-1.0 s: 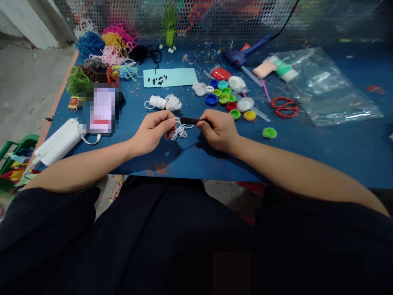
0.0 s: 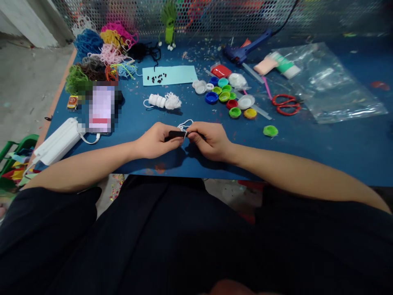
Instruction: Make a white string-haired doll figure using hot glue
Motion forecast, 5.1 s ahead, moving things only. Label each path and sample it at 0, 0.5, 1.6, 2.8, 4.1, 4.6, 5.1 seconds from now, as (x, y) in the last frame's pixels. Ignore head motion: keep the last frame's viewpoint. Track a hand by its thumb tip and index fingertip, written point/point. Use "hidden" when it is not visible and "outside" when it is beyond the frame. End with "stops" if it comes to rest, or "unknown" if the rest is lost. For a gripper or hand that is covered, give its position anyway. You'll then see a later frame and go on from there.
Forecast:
white yarn-haired doll figure: (165, 102) (165, 102) (165, 102) (180, 121) (185, 126) (183, 124) (182, 120)
loose white yarn strand: (185, 126) (183, 128) (184, 133) (175, 144) stops
flat metal blade: (181, 134) (192, 117) (192, 123) (199, 126) hidden hidden hidden
left hand: (184, 142)/(176, 147) (175, 130)/(171, 139) (180, 136)/(181, 136) (181, 110)/(176, 130) (185, 121)/(179, 132) (183, 115)/(176, 131) (182, 110)/(175, 129)
right hand: (189, 136)/(185, 139) (199, 114)/(199, 121) (196, 120)/(200, 122) (193, 142)/(194, 141) (190, 130)/(193, 133) (195, 131)/(191, 126) (194, 140)/(187, 121)

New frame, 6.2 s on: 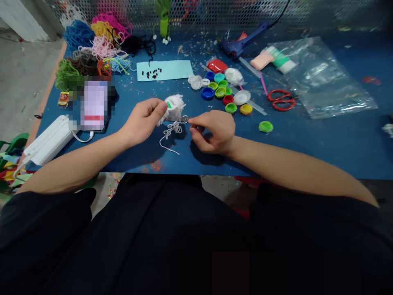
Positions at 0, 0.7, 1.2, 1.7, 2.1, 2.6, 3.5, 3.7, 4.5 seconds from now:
white yarn-haired doll figure: (171, 109) (158, 106) (155, 107) stops
loose white yarn strand: (172, 133) (172, 133) (177, 127) (181, 127) (183, 123) (182, 123) (181, 123) (180, 123) (177, 122)
flat metal blade: (187, 120) (181, 116) (188, 104) (211, 113) (196, 132) (195, 132) (210, 112) (202, 113) (192, 100)
left hand: (171, 103)/(164, 114) (155, 105)/(155, 95) (168, 149)/(171, 145) (175, 140)/(174, 137) (179, 136)/(172, 129) (184, 134)/(172, 127) (186, 133)/(179, 140) (185, 131)/(178, 140) (175, 114)/(171, 126)
right hand: (189, 132)/(185, 124) (190, 121)/(186, 112) (193, 110)/(196, 112) (195, 127)/(192, 120) (174, 141)/(177, 133) (173, 144)/(178, 136) (181, 128)/(185, 129) (178, 130)/(180, 127) (189, 112)/(192, 109)

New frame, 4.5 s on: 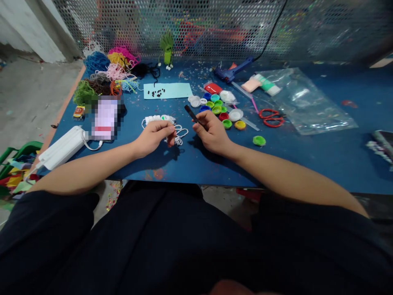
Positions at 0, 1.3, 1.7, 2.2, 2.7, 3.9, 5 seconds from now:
white yarn-haired doll figure: (160, 120) (160, 120) (160, 120) (160, 120) (160, 120) (162, 121) (144, 44)
loose white yarn strand: (180, 134) (182, 140) (179, 137) (180, 137) (182, 139) (172, 141) (172, 141)
flat metal blade: (193, 116) (178, 135) (205, 106) (190, 123) (215, 104) (175, 152) (183, 150)
left hand: (178, 127)/(174, 138) (183, 142)/(176, 151) (177, 136)/(171, 145) (181, 137)/(176, 146) (183, 153)/(182, 155) (158, 129)/(158, 131) (139, 62)/(136, 66)
right hand: (190, 126)/(193, 124) (182, 140)/(183, 146) (201, 119)/(200, 126) (184, 138)/(191, 140) (205, 118)/(202, 126) (176, 151)/(181, 148) unknown

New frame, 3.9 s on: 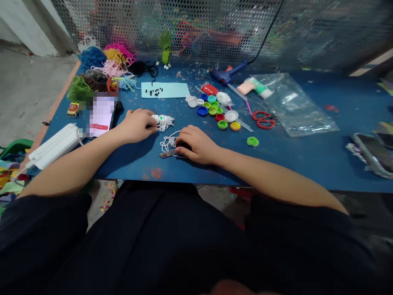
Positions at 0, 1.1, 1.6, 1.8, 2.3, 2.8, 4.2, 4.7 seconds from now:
white yarn-haired doll figure: (159, 121) (144, 41) outside outside (190, 15) (189, 22) (179, 28) (175, 73)
blue hot glue gun: (226, 75) hidden outside outside outside outside outside (232, 54)
left hand: (155, 129)/(155, 131) (139, 61)/(136, 65) outside outside outside/(169, 16) outside/(174, 24) (167, 7)/(169, 23) (182, 63)/(175, 69)

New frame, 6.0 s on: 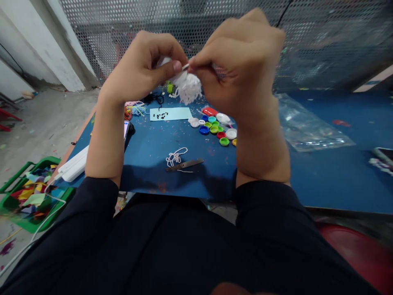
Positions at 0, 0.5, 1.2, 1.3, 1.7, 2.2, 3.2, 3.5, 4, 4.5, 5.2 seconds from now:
white yarn-haired doll figure: (183, 81) (182, 29) (204, 15) (206, 20) (206, 23) (208, 18) (207, 6) (207, 2) (207, 6) (210, 30) (214, 23)
left hand: (190, 67)/(187, 72) (177, 30)/(188, 19) (187, 60)/(196, 19) (188, 61)/(194, 30) (191, 61)/(188, 33) (194, 67)/(190, 27) (188, 57)/(191, 13) (187, 61)/(194, 11) (183, 60)/(176, 21) (189, 63)/(197, 24) (183, 64)/(193, 26)
right hand: (191, 63)/(190, 72) (244, 12)/(231, 23) (256, 39)/(240, 14) (251, 42)/(252, 5) (242, 42)/(239, 16) (239, 45)/(240, 12) (276, 10)/(237, 0) unknown

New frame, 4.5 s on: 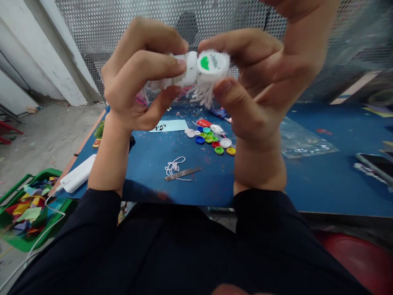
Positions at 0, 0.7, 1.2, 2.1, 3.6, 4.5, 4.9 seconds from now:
white yarn-haired doll figure: (195, 70) (196, 70) (170, 139) (165, 149) stops
loose white yarn strand: (173, 166) (173, 166) (173, 166) (170, 167) (175, 162) (170, 174) (171, 175)
flat metal blade: (183, 174) (183, 174) (183, 174) (185, 175) (249, 119) (195, 156) (189, 176)
left hand: (181, 93)/(185, 69) (177, 94)/(182, 70) (166, 142)/(166, 138) (170, 166)/(179, 168) (177, 166)/(176, 176) (179, 164)/(179, 167) (178, 163)/(174, 168)

